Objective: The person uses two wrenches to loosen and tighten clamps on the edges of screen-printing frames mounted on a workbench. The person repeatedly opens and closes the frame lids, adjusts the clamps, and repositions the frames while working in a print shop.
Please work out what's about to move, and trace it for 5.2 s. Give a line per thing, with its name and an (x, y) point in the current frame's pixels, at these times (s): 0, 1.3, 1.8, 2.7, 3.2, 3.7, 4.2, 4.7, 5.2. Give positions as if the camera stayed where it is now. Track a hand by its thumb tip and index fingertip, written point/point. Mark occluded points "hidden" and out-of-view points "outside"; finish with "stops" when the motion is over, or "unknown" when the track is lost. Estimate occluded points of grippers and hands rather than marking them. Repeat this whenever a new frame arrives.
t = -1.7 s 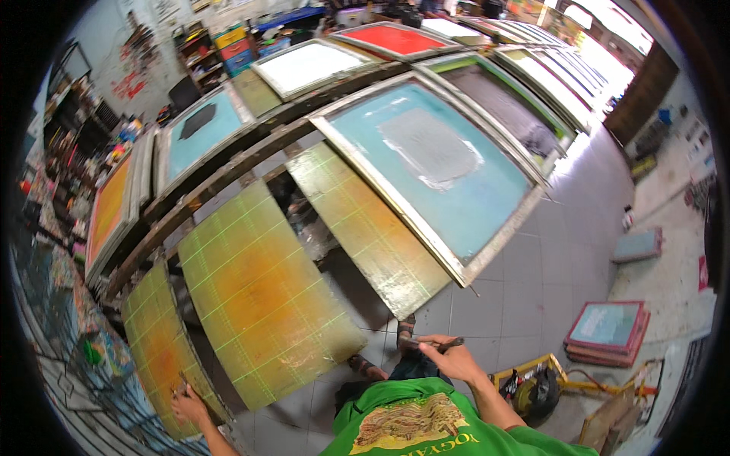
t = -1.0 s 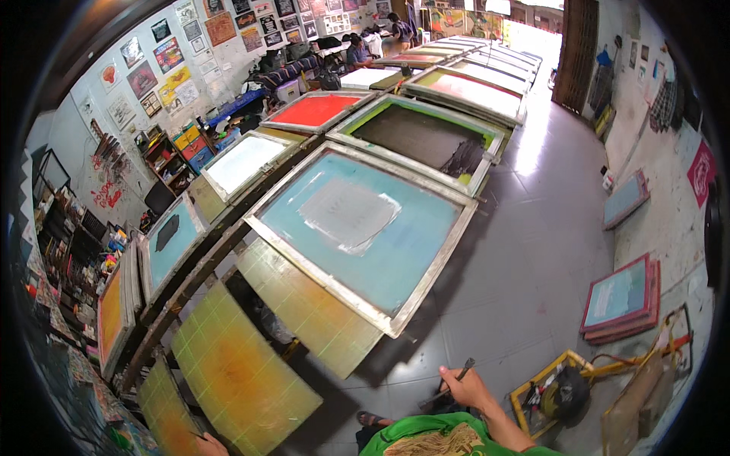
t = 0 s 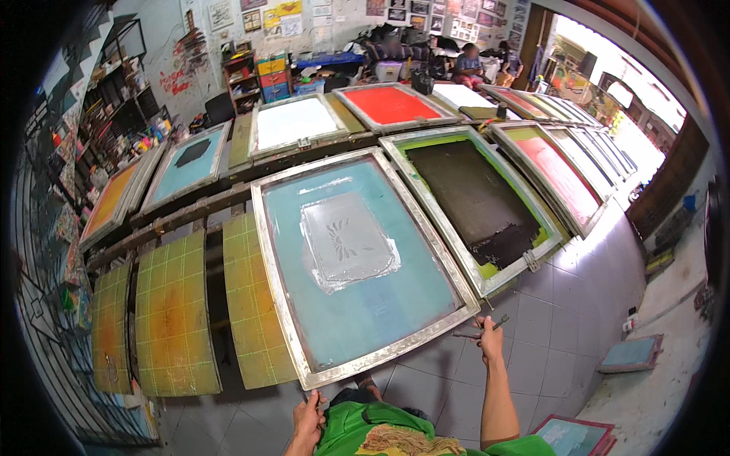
blue screen-printing frame with grey patch: (356, 262) (365, 274) stops
open-end wrench: (497, 325) (445, 370) (444, 374) (468, 334) (458, 333) (453, 335) (452, 334) (455, 332) (468, 330)
Y-shaped socket wrench: (470, 335) (459, 383) (455, 385) (472, 372) stops
left hand: (313, 391)/(322, 397) (443, 376)/(458, 368) (447, 371)/(454, 372) (463, 356)/(466, 365) (461, 352)/(469, 364) (461, 351)/(469, 364) (460, 349)/(461, 358) stops
right hand: (487, 317)/(480, 320) (470, 384)/(454, 379) (462, 378)/(455, 382) (477, 338)/(476, 337) (464, 335)/(463, 333) (455, 336)/(454, 335) (453, 336)/(454, 333) (457, 334)/(461, 335) (473, 333)/(484, 330)

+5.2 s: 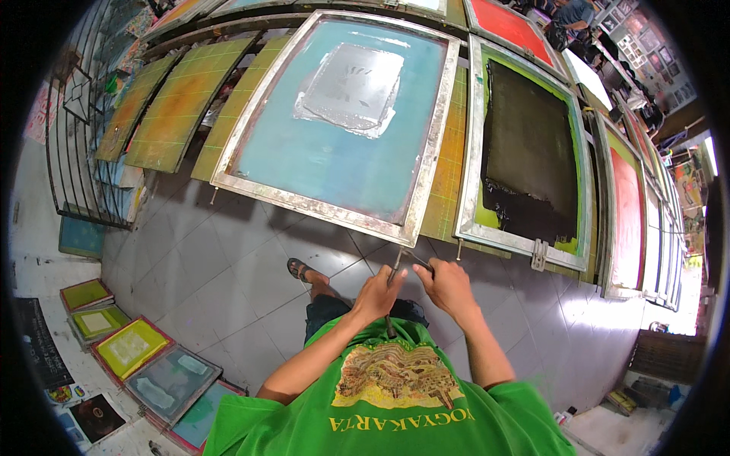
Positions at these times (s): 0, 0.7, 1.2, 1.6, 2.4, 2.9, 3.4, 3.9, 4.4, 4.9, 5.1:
open-end wrench: (417, 260) (416, 296) (415, 316) (409, 288) (415, 274) (418, 275) (412, 276) (411, 274) (410, 278) (410, 276) (404, 275)
Y-shaped socket wrench: (389, 310) (384, 305) (382, 300) (377, 299) (378, 297) (381, 296) (382, 297) (378, 301) stops
left hand: (402, 274)/(394, 283) (394, 273)/(401, 288) (399, 281)/(396, 286) (397, 279)/(394, 288) (399, 280)/(390, 286) (397, 279)/(396, 287) (398, 278)/(396, 283) (401, 278)/(389, 272) (392, 275)/(388, 281) (396, 264)/(392, 261) (399, 274)/(387, 268)
right hand: (419, 266)/(433, 275) (391, 310)/(400, 305) (393, 312)/(389, 316) (388, 299)/(390, 303) (384, 289)/(404, 293) (388, 289)/(405, 292) (384, 290)/(398, 296) (378, 290)/(396, 293) (383, 289)/(390, 293) (376, 291)/(401, 296) (371, 290)/(393, 296)

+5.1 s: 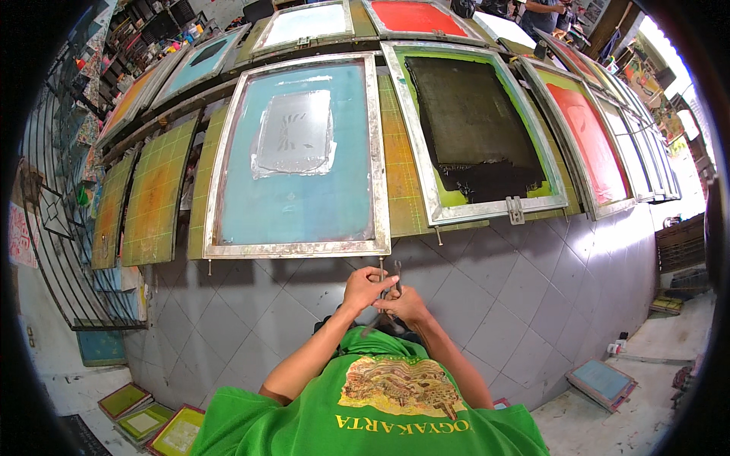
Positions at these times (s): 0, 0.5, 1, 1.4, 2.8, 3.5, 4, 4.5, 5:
open-end wrench: (398, 277) (404, 276) (405, 274) (402, 274) (424, 274) (422, 268) (423, 269) (433, 270) (427, 271)
Y-shaped socket wrench: (383, 311) (383, 312) (384, 312) (388, 308) (421, 305) (415, 292) stops
left hand: (394, 279)/(383, 278) (383, 277)/(388, 280) (388, 284)/(380, 279) (383, 281)/(389, 279) (389, 265)/(387, 275) (396, 264)/(388, 270) (395, 264)/(384, 272) stops
right hand: (375, 301)/(396, 299) (387, 300)/(406, 297) (383, 300)/(401, 298) (381, 298)/(403, 295) (407, 295)/(424, 292) (405, 290)/(410, 286) (407, 291)/(411, 287) (415, 291)/(429, 287) (410, 293)/(426, 289)

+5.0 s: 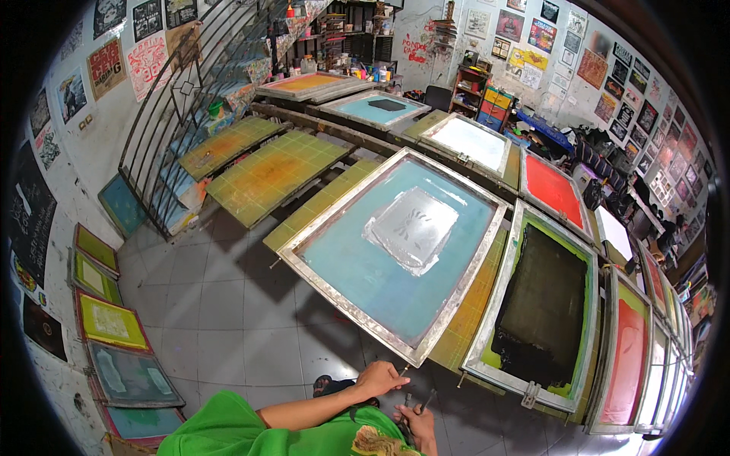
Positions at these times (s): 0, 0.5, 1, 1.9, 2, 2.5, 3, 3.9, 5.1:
open-end wrench: (428, 400) (423, 401) (417, 400) (416, 398) (416, 398) (417, 400) (413, 399) (419, 403) (403, 398)
Y-shaped socket wrench: (406, 413) (401, 412) (394, 408) (397, 403) (396, 403) (398, 404) (394, 405) (397, 414) (384, 404)
long metal bolt: (405, 369) (403, 370) (395, 369) (394, 365) (394, 365) (395, 365) (393, 365) (398, 368) (373, 380)
left hand: (406, 377)/(396, 381) (405, 378)/(396, 380) (400, 375)/(392, 379) (395, 370)/(390, 372) (395, 370)/(391, 374) (394, 369)/(394, 377) (394, 375)/(388, 377) (400, 374)/(395, 382) (362, 394)/(363, 394)
right hand: (402, 407)/(416, 413) (397, 406)/(411, 414) (391, 404)/(401, 412) (392, 403)/(405, 411) (391, 403)/(405, 411) (392, 404)/(405, 412) (388, 403)/(402, 412) (395, 406)/(407, 416) (382, 402)/(390, 413)

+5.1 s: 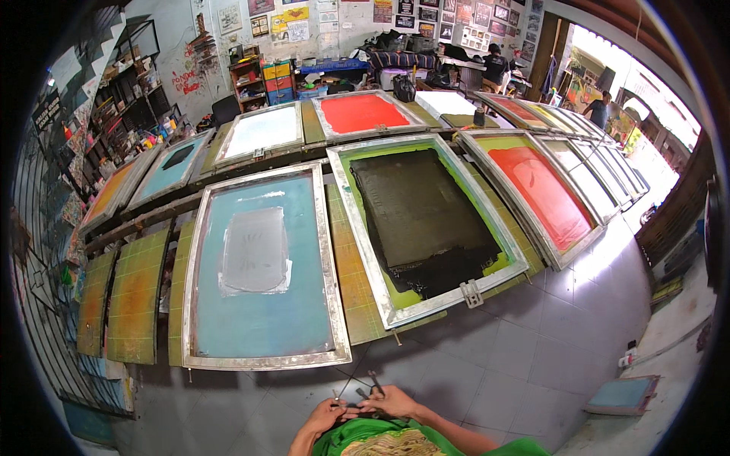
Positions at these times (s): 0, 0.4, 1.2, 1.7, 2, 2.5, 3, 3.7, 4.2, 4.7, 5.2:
open-end wrench: (376, 384) (314, 395) (227, 413) (188, 396) (167, 366) (158, 372) (148, 370) (207, 392) (218, 380) (221, 370) (219, 369)
Y-shaped socket wrench: (367, 401) (307, 412) (222, 427) (185, 410) (163, 379) (153, 381) (143, 372) (201, 403) (208, 407) (215, 409) (211, 405)
long metal bolt: (342, 390) (301, 423) (200, 425) (152, 393) (104, 353) (94, 327) hidden hidden hidden hidden hidden
left hand: (346, 407)/(347, 406) (307, 427)/(298, 428) (198, 423)/(207, 433) (152, 394)/(158, 393) (105, 360)/(104, 358) (93, 331)/(92, 330) (133, 366)/(142, 367) (199, 393)/(212, 401) (202, 389)/(213, 405) (206, 386)/(218, 399) (200, 381)/(210, 392)
right hand: (364, 401)/(380, 403) (306, 412)/(326, 412) (218, 423)/(227, 430) (182, 405)/(192, 410) (161, 377)/(169, 381) (152, 377)/(157, 385) (142, 374)/(148, 381) (205, 401)/(212, 405) (222, 386)/(228, 386) (220, 374)/(226, 375) (219, 375)/(228, 376)

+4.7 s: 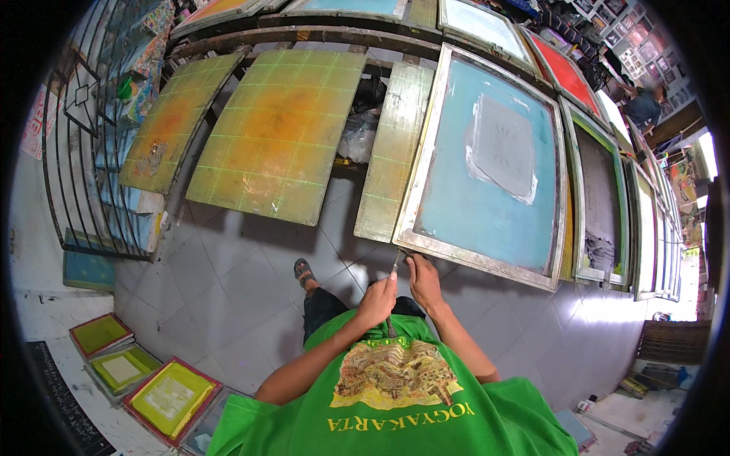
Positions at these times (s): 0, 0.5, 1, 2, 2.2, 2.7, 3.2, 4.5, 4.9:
open-end wrench: (408, 255) (408, 254) (411, 256) (422, 291) (422, 284) (409, 286) (386, 268) (395, 270) (404, 269)
Y-shaped socket wrench: (390, 306) (394, 301) (398, 304) (389, 303) (386, 299) (383, 296) (375, 280) (374, 286) (376, 290)
left hand: (395, 275)/(392, 292) (396, 268)/(389, 281) (398, 269)/(392, 283) (389, 270)/(397, 284) (389, 271)/(392, 284) (397, 281)/(383, 278) (388, 277)/(383, 275) (390, 282)/(390, 281) (392, 281)/(379, 278)
right hand: (408, 261)/(411, 263) (409, 262)/(416, 264) (413, 263)/(419, 265) (408, 292)/(407, 303) (395, 301)/(402, 308) (387, 297)/(394, 295) (372, 291)/(368, 289) (374, 291)/(371, 285) (374, 293)/(379, 291)

